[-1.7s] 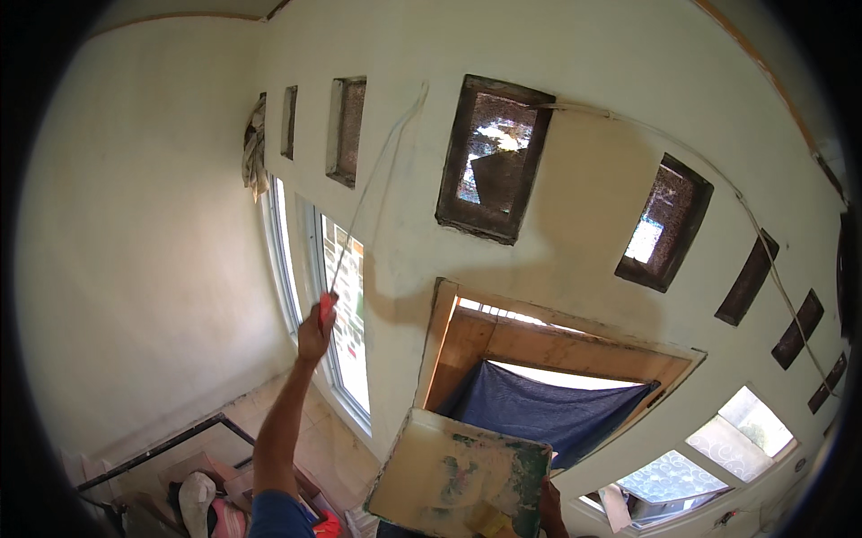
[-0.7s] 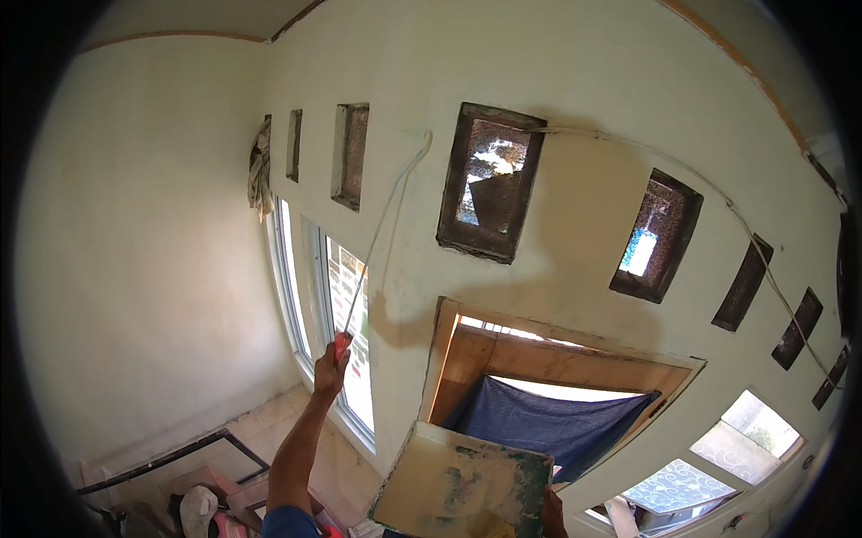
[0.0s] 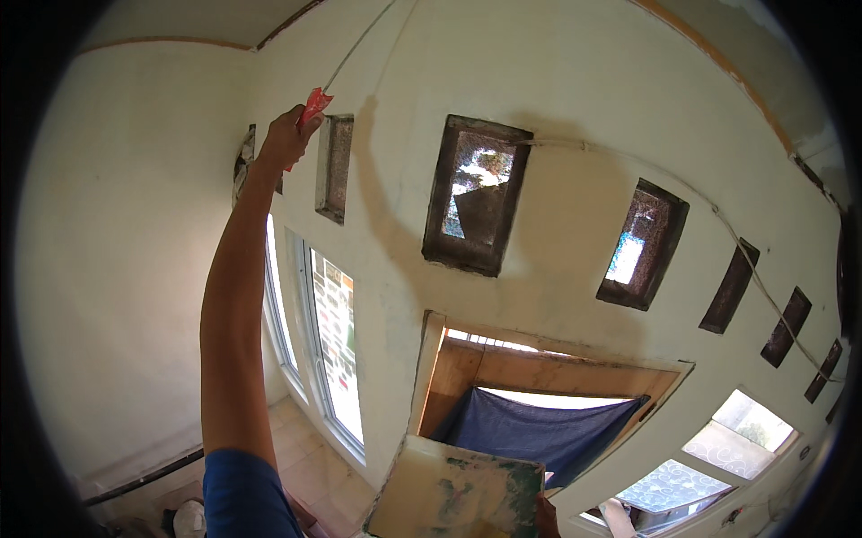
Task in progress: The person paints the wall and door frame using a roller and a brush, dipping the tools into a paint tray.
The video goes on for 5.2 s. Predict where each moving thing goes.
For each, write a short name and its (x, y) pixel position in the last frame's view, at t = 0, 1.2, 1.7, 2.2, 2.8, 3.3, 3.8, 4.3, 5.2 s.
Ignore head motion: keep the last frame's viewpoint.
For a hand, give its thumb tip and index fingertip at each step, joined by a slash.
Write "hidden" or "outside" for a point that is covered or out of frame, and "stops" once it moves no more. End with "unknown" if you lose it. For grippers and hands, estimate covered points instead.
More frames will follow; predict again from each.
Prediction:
long paint roller with red handle: (339, 67) (383, 240) (406, 115) (409, 125) (382, 304) (372, 326) (374, 334) (375, 344) (371, 375)
left hand: (322, 119)/(309, 127) (369, 340)/(361, 330) (383, 215)/(381, 203) (386, 222)/(380, 223) (372, 398)/(362, 381) (361, 422)/(352, 406) (364, 426)/(355, 410) (365, 440)/(359, 425) (356, 466)/(350, 461)

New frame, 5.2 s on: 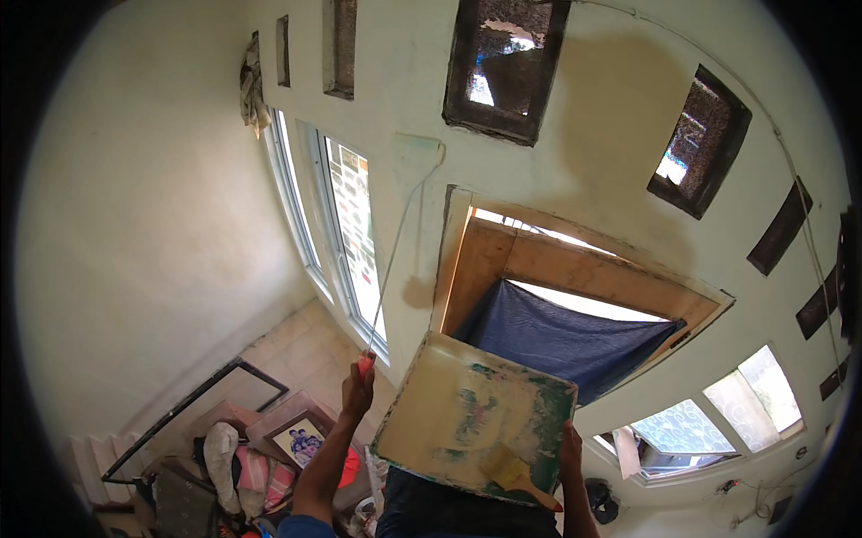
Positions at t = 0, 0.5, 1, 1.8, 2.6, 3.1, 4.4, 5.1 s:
long paint roller with red handle: (389, 266) (372, 222) (383, 198) (390, 206) (404, 140) (400, 275) (351, 204) (352, 169)
left hand: (371, 371)/(364, 365) (352, 326)/(344, 324) (369, 312)/(357, 310) (378, 316)/(364, 311) (393, 255)/(378, 255) (389, 377)/(376, 372) (328, 303)/(328, 290) (325, 267)/(326, 252)

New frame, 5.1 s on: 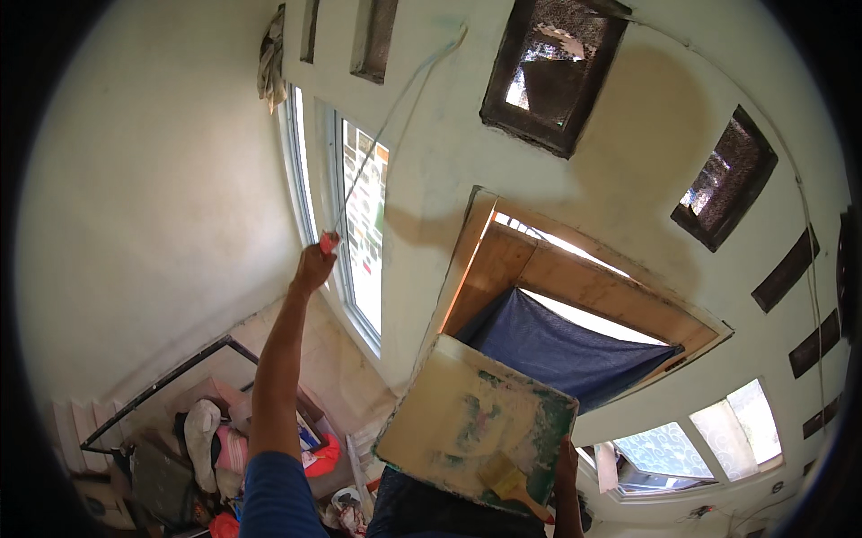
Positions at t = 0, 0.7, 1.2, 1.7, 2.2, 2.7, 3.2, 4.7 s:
long paint roller with red handle: (370, 155) (366, 155) (365, 121) (376, 205) (381, 208) (387, 278) (390, 268) (326, 320)
left hand: (331, 255)/(334, 239) (333, 258)/(334, 250) (331, 216)/(334, 208) (342, 300)/(344, 286) (353, 301)/(356, 290) (360, 370)/(356, 364) (364, 361)/(360, 356) (342, 376)/(335, 367)

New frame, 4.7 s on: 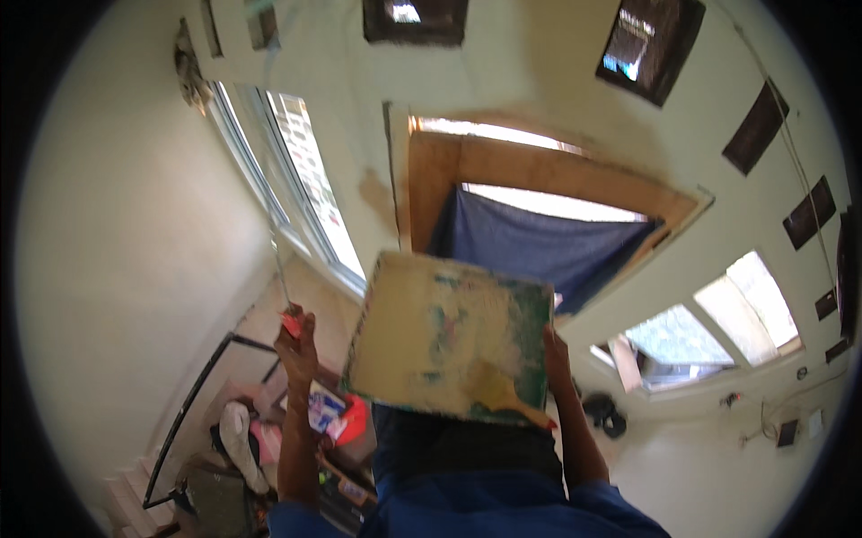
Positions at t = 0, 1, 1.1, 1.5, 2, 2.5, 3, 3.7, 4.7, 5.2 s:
long paint roller with red handle: (280, 269) (233, 284) (233, 283) (234, 303) (223, 299) (217, 299) (214, 296) (215, 299) (227, 315) (231, 321)
wooden-handled paintbrush: (504, 397) (509, 359) (503, 346) (519, 363) (496, 317) (507, 146) (472, 123) (465, 151) (485, 297) (428, 323)
left hand: (307, 316)/(301, 311) (330, 390)/(329, 395) (330, 389)/(329, 394) (330, 394)/(330, 397) (335, 395)/(332, 395) (335, 397)/(335, 404) stops
right hand: (547, 326)/(537, 327) (535, 379)/(544, 375) (525, 363)/(534, 358) (544, 367)/(550, 361) (518, 335)/(521, 320) (509, 168)/(507, 178) (467, 134)/(465, 144) (463, 172)/(464, 178) (517, 301)/(508, 292) (450, 319)/(437, 317)

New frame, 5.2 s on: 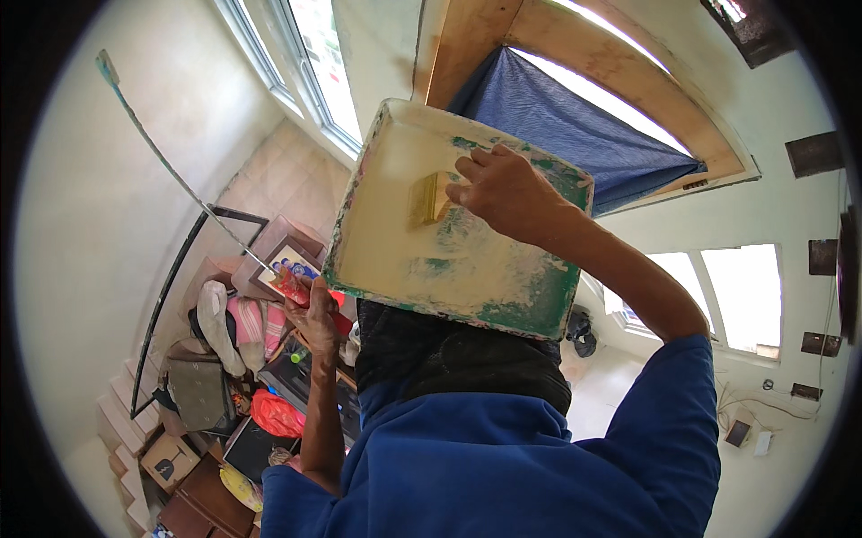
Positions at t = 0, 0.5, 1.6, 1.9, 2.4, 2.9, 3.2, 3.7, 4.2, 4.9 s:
wooden-handled paintbrush: (446, 196) (494, 219) (491, 25) outside outside outside outside outside outside outside
right hand: (476, 195)/(459, 190) (538, 228)/(528, 210) (513, 50)/(514, 80) outside outside outside outside (583, 3)/(585, 5) outside outside

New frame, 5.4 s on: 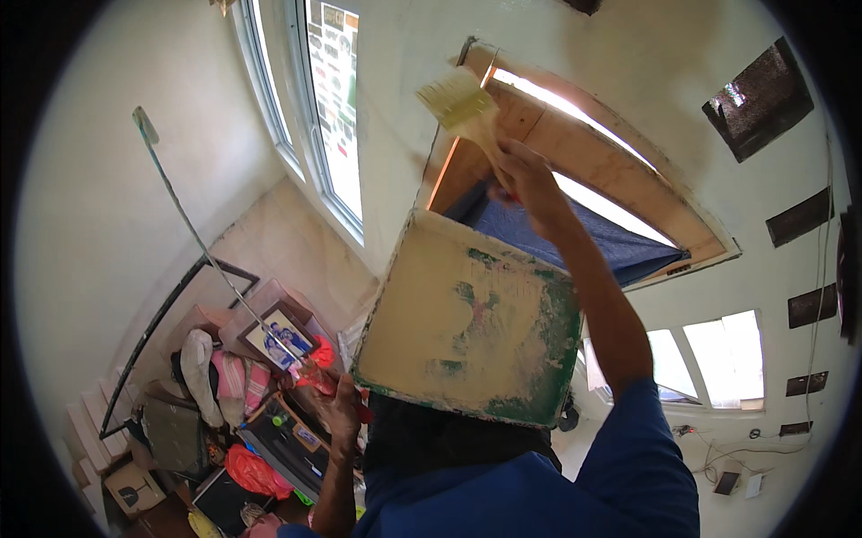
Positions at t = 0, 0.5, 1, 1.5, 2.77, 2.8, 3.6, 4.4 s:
long paint roller with red handle: (209, 258) (214, 275) (222, 270) (216, 283) (213, 259) (213, 257) (218, 256) (221, 262)
wooden-handled paintbrush: (471, 118) (514, 276) (463, 292) (505, 307) (473, 167) (448, 139) (410, 129) (390, 127)
right hand: (498, 155)/(482, 157) (546, 291)/(547, 275) (492, 298)/(490, 282) (535, 312)/(533, 295) (484, 194)/(473, 202) (464, 180)/(455, 190) (402, 133)/(404, 130) (379, 133)/(379, 135)

